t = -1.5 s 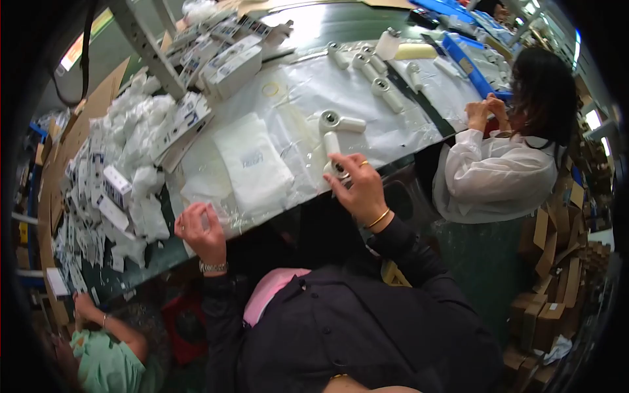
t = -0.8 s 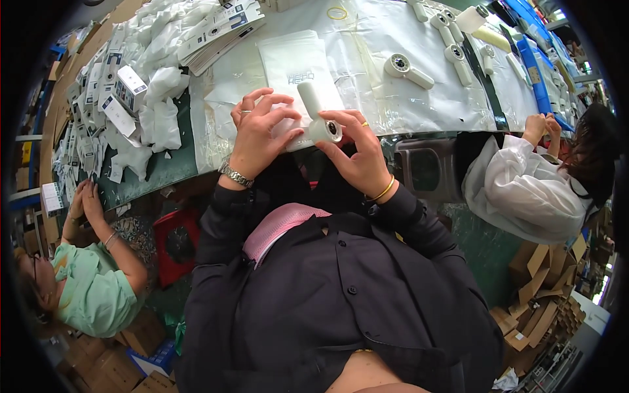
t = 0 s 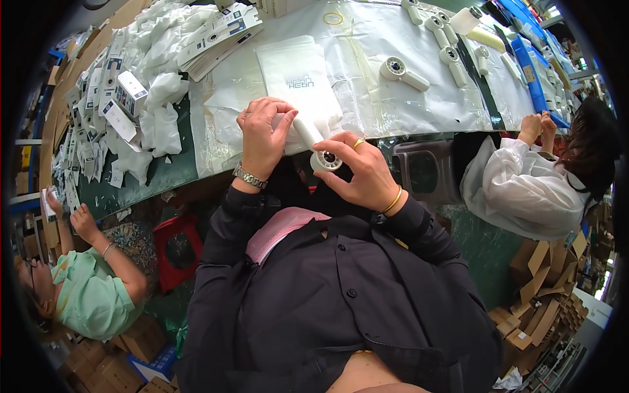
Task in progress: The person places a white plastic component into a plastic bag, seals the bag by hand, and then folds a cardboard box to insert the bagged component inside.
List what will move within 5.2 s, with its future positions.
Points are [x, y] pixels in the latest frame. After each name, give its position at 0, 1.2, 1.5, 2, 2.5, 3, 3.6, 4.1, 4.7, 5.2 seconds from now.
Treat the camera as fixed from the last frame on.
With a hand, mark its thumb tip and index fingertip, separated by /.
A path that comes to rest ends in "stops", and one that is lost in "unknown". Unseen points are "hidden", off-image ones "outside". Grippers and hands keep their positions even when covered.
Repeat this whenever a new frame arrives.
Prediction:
white handheld mini fan: [317, 144] [310, 127] [308, 126] [311, 93] [309, 86] [298, 97] stops
frosted plastic bag: [302, 90] [313, 92] [307, 105] [309, 93] [312, 101] [307, 113] [310, 120] [308, 108] [307, 106] [308, 113]
left hand: [293, 113]/[289, 112] [290, 138]/[293, 121] [290, 140]/[299, 136] [302, 145]/[309, 149] [286, 138]/[290, 149] [286, 161]/[290, 171] [294, 144]/[295, 164] [290, 142]/[297, 162] [292, 143]/[300, 163] [284, 145]/[288, 163]
right hand: [323, 174]/[318, 146] [306, 149]/[316, 114] [307, 148]/[313, 118] [308, 115]/[313, 90] [328, 125]/[331, 107] [336, 155]/[332, 149] [327, 160]/[326, 154] [298, 159]/[304, 151] [298, 159]/[308, 153] [352, 145]/[356, 148]

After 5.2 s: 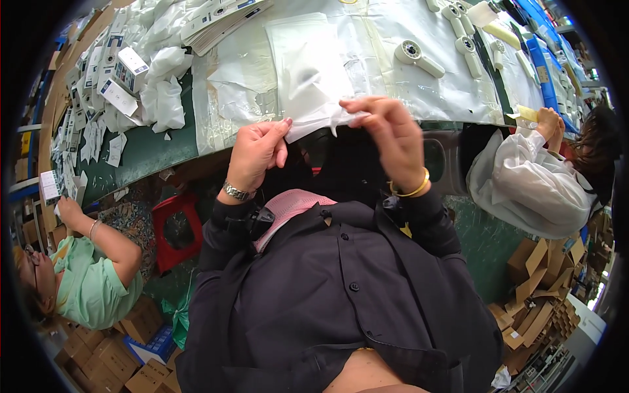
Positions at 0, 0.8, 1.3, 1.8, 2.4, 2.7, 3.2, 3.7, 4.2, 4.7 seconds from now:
frosted plastic bag: [314, 86] [308, 95] [308, 81] [307, 74] [306, 75] [305, 70] [210, 53] [121, 148] [130, 142] [130, 142]
left hand: [286, 119]/[289, 139] [272, 127]/[280, 102] [289, 111]/[293, 101] [280, 78]/[276, 84] [282, 76]/[272, 83] [315, 87]/[291, 66] [216, 74]/[207, 70] [135, 136]/[123, 156] [127, 137]/[117, 149] [267, 90]/[263, 86]
right hand: [359, 123]/[364, 126] [348, 124]/[340, 103] [332, 111]/[326, 102] [326, 79]/[343, 97] [329, 81]/[344, 91] [344, 76]/[353, 72] [350, 76]/[354, 73] [353, 76]/[355, 73] [370, 63]/[379, 55] [384, 51]/[413, 55]

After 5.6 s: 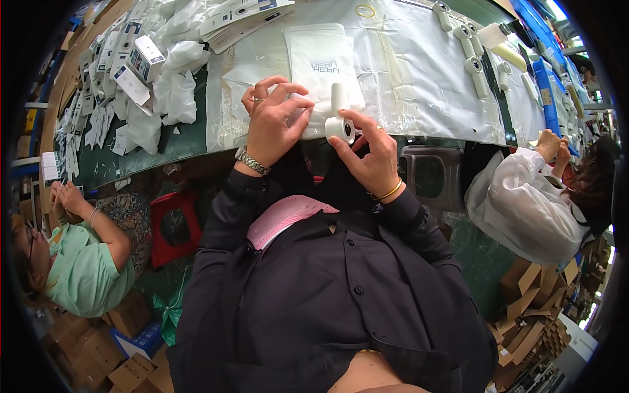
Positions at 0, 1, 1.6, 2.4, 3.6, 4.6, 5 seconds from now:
white handheld mini fan: [339, 115] [331, 138] [331, 123] [323, 92] [331, 73] [329, 78] [327, 77]
frosted plastic bag: [324, 75] [327, 78] [330, 81] [324, 89] stops
left hand: [308, 115]/[311, 107] [313, 104]/[313, 100] [313, 108]/[311, 82] [305, 115]/[291, 81] [298, 115]/[297, 122] [298, 127]/[301, 141] [293, 122]/[293, 137]
right hand: [334, 141]/[345, 112] [330, 168]/[329, 135] [326, 147]/[336, 100] [325, 117]/[338, 88] [352, 132]/[357, 110] [303, 144]/[311, 135] [307, 148]/[317, 140]

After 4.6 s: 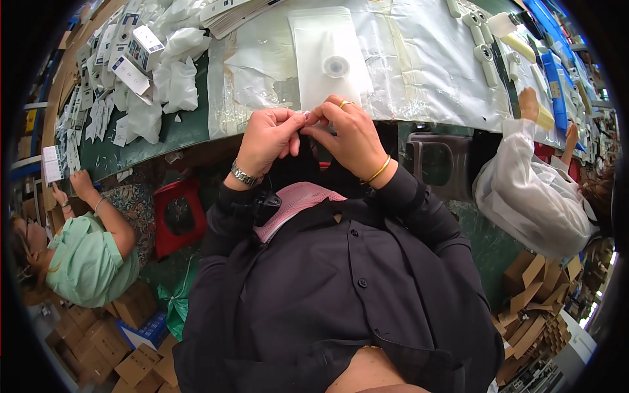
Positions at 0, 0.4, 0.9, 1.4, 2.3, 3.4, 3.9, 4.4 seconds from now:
white handheld mini fan: [334, 61] [333, 60] [334, 60] [331, 60] [325, 66] [328, 70] [326, 74] [323, 75]
frosted plastic bag: [331, 75] [327, 76] [331, 72] [329, 74] [318, 81] [327, 76] [327, 83] [322, 75]
left hand: [303, 112]/[306, 126] [297, 107]/[298, 122] [304, 111]/[305, 125] [304, 111]/[304, 126] [280, 125]/[281, 132] [289, 117]/[297, 103] [304, 114]/[309, 103] [297, 74]/[293, 84]
right hand: [309, 129]/[316, 120] [312, 134]/[323, 125] [309, 129]/[319, 123] [317, 124]/[327, 114] [434, 106]/[438, 100] [357, 120]/[353, 109] [346, 118]/[343, 109] [339, 77]/[349, 88]

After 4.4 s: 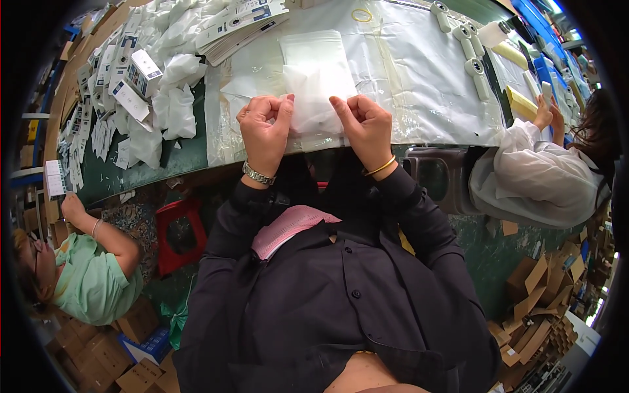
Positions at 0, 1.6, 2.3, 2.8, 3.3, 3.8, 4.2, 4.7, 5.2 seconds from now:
frosted plastic bag: [316, 101] [161, 47] hidden hidden hidden hidden hidden hidden hidden
white and blue printed cardboard box: hidden [241, 19] [241, 19] [257, 6] [281, 33] [346, 149] [341, 170] [363, 122] [350, 152]
left hand: [291, 101]/[288, 111] [171, 56]/[156, 52] [227, 73]/[224, 76] [253, 29]/[249, 3] [255, 50]/[271, 22] [327, 177]/[331, 111] [325, 196]/[334, 131] [361, 148]/[338, 95] [357, 160]/[349, 123]
right hand: [332, 103]/[342, 113] [363, 102]/[364, 95] [356, 103]/[356, 100] [356, 102]/[362, 103] [362, 107]/[362, 89] [365, 141]/[351, 116] [366, 165]/[347, 140] [365, 160]/[376, 114] [345, 177]/[363, 137]

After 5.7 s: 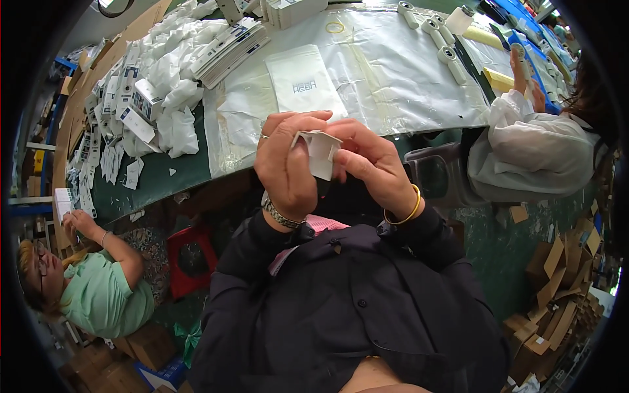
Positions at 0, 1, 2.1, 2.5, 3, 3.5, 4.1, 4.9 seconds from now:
white and blue printed cardboard box: [316, 154] [320, 158] [311, 175] [318, 154] [173, 95] hidden hidden hidden
white and blue printed cardboard box: [226, 47] [226, 47] [226, 47] [226, 47] [226, 47] [226, 47] [239, 42] [319, 137]
left hand: [301, 141]/[319, 124] [339, 171]/[319, 133] [321, 176]/[328, 147] [326, 169]/[320, 127] [169, 116]/[172, 109] [226, 83]/[228, 77] [238, 55]/[226, 48] [313, 163]/[302, 114]
right hand: [335, 158]/[325, 144] [333, 159]/[332, 135] [337, 179]/[334, 160] [345, 164]/[342, 133] [353, 145]/[351, 125] [365, 108]/[361, 100] [364, 93]/[364, 91] [345, 131]/[339, 109]

